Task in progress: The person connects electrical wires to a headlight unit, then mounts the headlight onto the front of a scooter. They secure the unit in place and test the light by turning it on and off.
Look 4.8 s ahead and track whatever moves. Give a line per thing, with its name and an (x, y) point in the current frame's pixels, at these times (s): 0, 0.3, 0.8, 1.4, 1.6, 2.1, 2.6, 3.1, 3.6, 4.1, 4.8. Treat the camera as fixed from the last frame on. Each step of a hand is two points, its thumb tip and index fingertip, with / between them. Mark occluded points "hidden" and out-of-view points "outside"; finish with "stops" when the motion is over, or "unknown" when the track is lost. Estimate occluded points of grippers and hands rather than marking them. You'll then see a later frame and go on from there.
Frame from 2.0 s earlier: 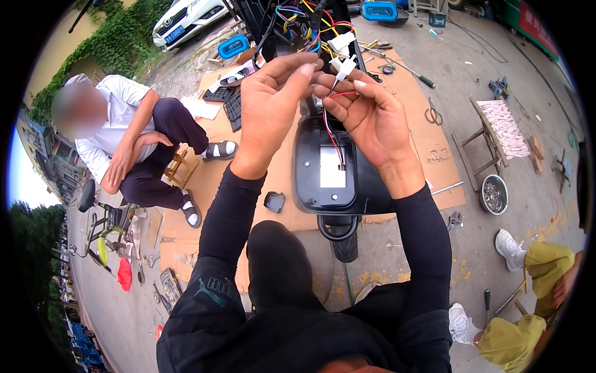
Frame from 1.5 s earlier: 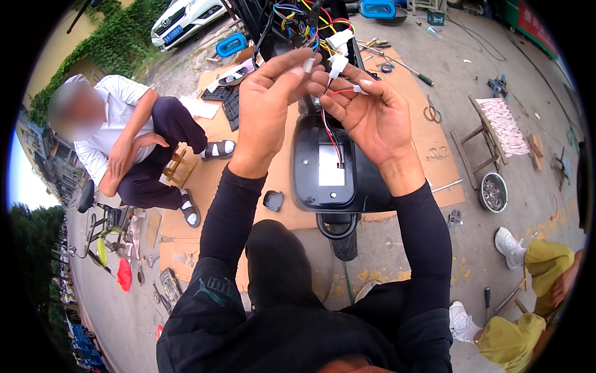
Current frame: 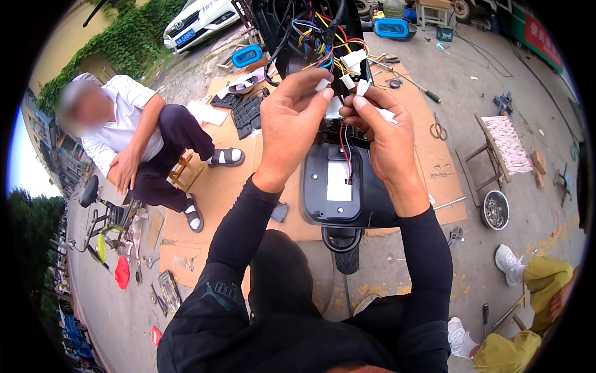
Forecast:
white connector on white wire: (362, 88) (367, 87) (359, 85) (357, 81) (353, 80) (342, 84) (337, 93) stops
white connector on red and black wires: (387, 116) (387, 121) (384, 117) (385, 114) (379, 112) (375, 113) (370, 121) (369, 115) stops
small translucent harness plug: (322, 85) (327, 86) (326, 80) (339, 86) (340, 85) (339, 78) (331, 82) stops
left hand: (330, 93)/(324, 73) (332, 93)/(327, 74) (327, 83)/(326, 62) (335, 85)/(339, 77) (334, 83)/(335, 74) (336, 80)/(342, 77) (325, 76)/(333, 70) (325, 79)/(334, 73) (316, 72)/(333, 75) (317, 73)/(331, 76) (321, 78)/(335, 78)
right hand: (359, 98)/(352, 87) (356, 100)/(355, 87) (354, 100)/(349, 90) (355, 96)/(347, 84) (351, 95)/(344, 83) (344, 96)/(339, 82) (345, 104)/(339, 101) (341, 98)/(338, 97) (340, 98)/(341, 94) (337, 101)/(337, 86) (337, 101)/(340, 87)

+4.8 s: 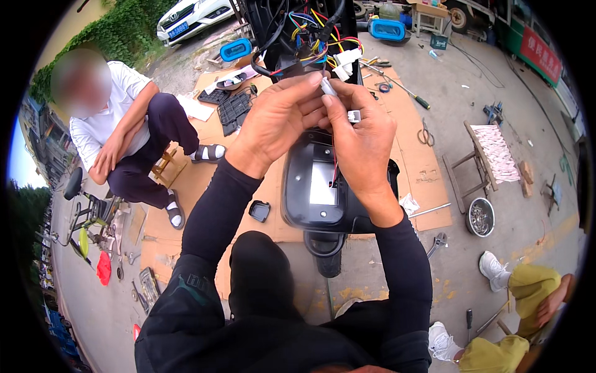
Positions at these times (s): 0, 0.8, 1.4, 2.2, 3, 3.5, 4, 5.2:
white connector on white wire: (329, 89) (312, 89) (320, 98) (329, 110) (324, 90) (321, 95) hidden (315, 99)
white connector on red and black wires: (354, 116) (394, 120) (360, 100) (349, 78) (344, 80) (351, 86) (345, 94) (336, 85)
white harness socket on yellow wire: (342, 73) (342, 73) (345, 76) (338, 77) (335, 71) (337, 82) (340, 85) (333, 79)
left hand: (311, 76)/(326, 77) (316, 68)/(330, 71) (346, 65)/(340, 79) (334, 76)/(336, 74) (335, 63)/(342, 71) (328, 68)/(341, 70) (335, 69)/(341, 74) (326, 71)/(335, 73)
right hand: (327, 100)/(331, 87) (368, 105)/(361, 95) (356, 106)/(363, 92) (353, 82)/(350, 73) (348, 89)/(346, 76) (357, 96)/(355, 86) (351, 105)/(355, 105) (339, 92)/(338, 87)

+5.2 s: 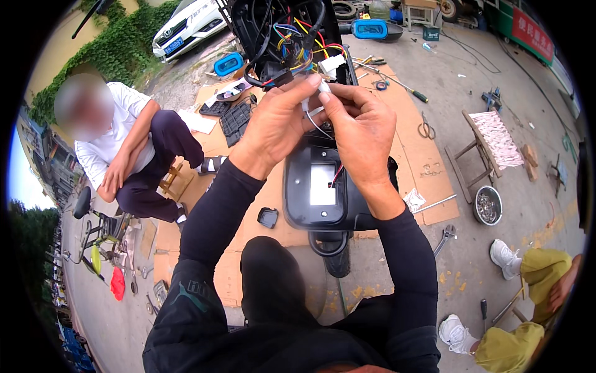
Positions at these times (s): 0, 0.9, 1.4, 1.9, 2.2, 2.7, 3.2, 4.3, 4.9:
black headlight unit: (333, 186) (333, 186) (332, 187) (383, 160) (409, 154) (410, 149) (386, 123) (376, 128) (372, 127)
white connector on white wire: (305, 104) (306, 87) (335, 86) hidden hidden hidden hidden hidden hidden
white connector on red and black wires: (325, 89) (349, 82) (349, 82) (349, 82) hidden hidden hidden hidden hidden
small translucent harness plug: hidden (308, 78) (332, 77) hidden hidden hidden hidden hidden hidden
white harness socket on yellow wire: (321, 83) (343, 75) (343, 75) (343, 75) hidden hidden hidden hidden hidden
left hand: (312, 76)/(322, 77) (314, 96)/(320, 81) (295, 227)/(303, 163) (362, 180)/(374, 100) (425, 138)/(399, 91) (352, 94)/(344, 58) (235, 10)/(248, 17) (236, 11)/(247, 12) (243, 14)/(252, 13)
right hand: (327, 95)/(326, 90) (412, 151)/(414, 120) (385, 226)/(373, 169) (437, 194)/(402, 151) (444, 169)/(427, 126) (443, 157)/(428, 115) (432, 124)/(412, 93) (414, 118)/(394, 89) (411, 116)/(395, 97)

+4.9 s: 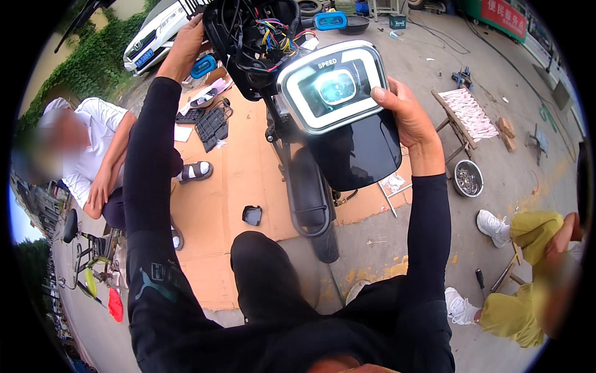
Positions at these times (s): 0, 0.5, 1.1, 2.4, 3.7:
black headlight unit: (340, 110) (335, 122) (320, 132) (286, 79) (265, 63)
left hand: (212, 18)/(220, 16) (241, 108)/(287, 38) (356, 149)/(363, 69) (146, 60)/(274, 23) outside
right hand: (375, 94)/(360, 81) (365, 102)/(356, 84) (353, 101)/(340, 78) (378, 178)/(352, 120) (365, 32)/(358, 88)

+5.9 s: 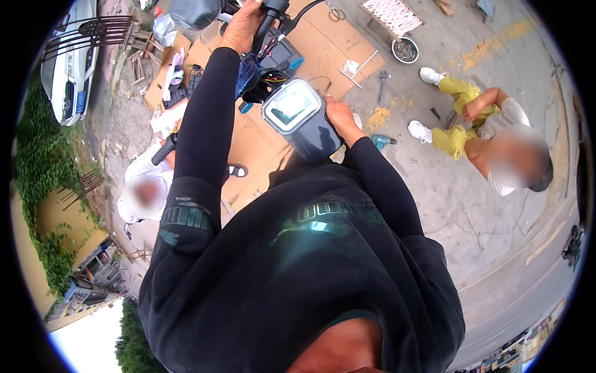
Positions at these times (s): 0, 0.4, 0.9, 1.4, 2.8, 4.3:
black headlight unit: (302, 118) (305, 119) (309, 122) (308, 122) (316, 124) (314, 123)
right hand: (328, 94)/(330, 106) (332, 95)/(335, 107) (336, 101)/(336, 113) (336, 100)/(337, 113) (339, 102)/(342, 114) (345, 100)/(340, 117)

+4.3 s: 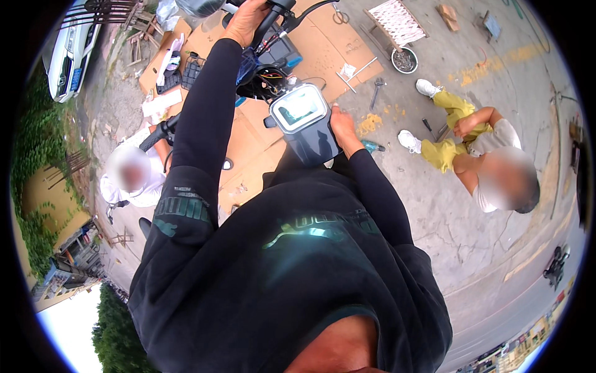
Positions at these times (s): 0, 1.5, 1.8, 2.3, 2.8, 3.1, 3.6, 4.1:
black headlight unit: (304, 123) (292, 155) (293, 145) (297, 133) (298, 133) (314, 111) stops
white connector on white wire: hidden (297, 101) (309, 93) (309, 103) (302, 108) (298, 110) (295, 113) (294, 114)
left hand: outside (291, 142)/(300, 142) (295, 135)/(300, 132) (301, 131)/(303, 117) (295, 127)/(298, 114) (290, 109)/(297, 111) (293, 103)/(297, 108) (290, 105)/(293, 108)
right hand: (337, 103)/(331, 119) (297, 110)/(303, 117) (308, 95)/(311, 95) (305, 107)/(307, 109) (304, 109)/(305, 110) (301, 112)/(299, 114) (297, 113)/(296, 117) (292, 115)/(294, 120)

